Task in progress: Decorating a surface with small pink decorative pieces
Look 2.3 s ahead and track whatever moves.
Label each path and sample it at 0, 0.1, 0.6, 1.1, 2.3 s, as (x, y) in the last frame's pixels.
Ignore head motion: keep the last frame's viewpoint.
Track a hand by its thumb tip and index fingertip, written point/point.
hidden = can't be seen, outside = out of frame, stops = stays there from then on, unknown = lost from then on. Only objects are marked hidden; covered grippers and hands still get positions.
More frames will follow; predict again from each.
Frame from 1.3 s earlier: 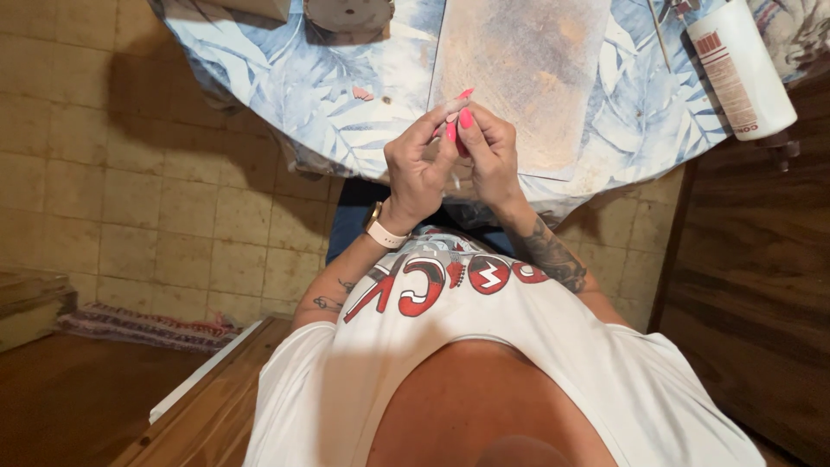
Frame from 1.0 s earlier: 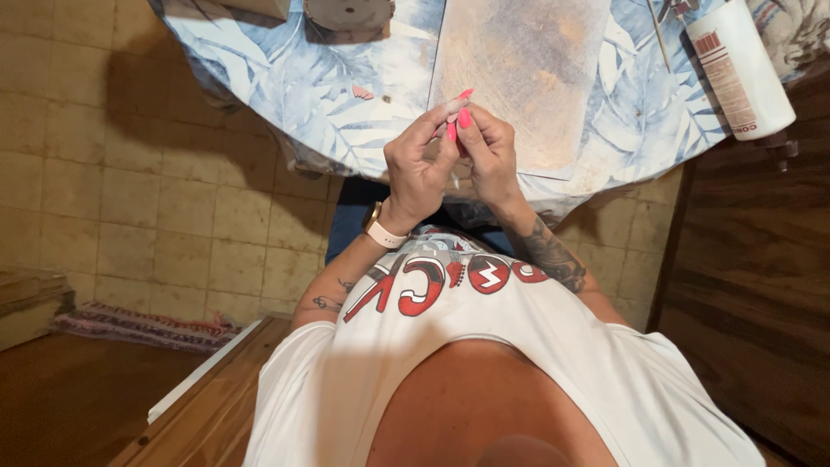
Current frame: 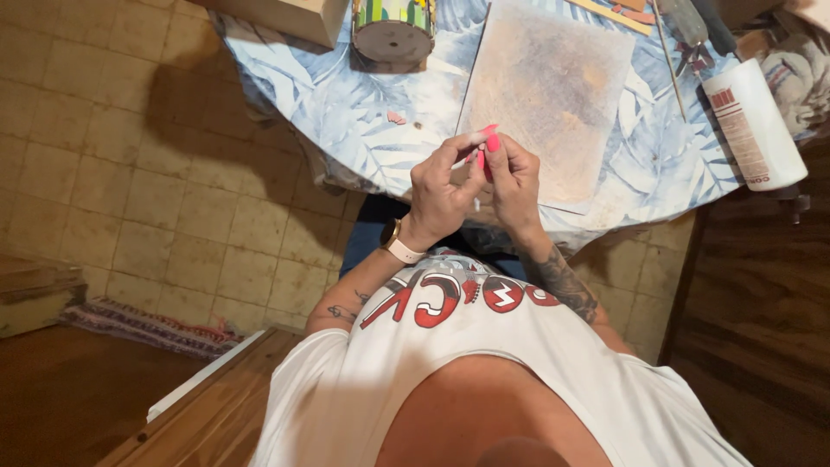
left hand: (483, 155)/(485, 133) (481, 155)/(482, 136) (366, 138)/(367, 130) (372, 126)/(372, 117) (366, 130)/(363, 121)
right hand: (491, 135)/(476, 161) (488, 137)/(475, 163) (478, 141)/(468, 152) (482, 105)/(476, 116) (501, 106)/(504, 126)

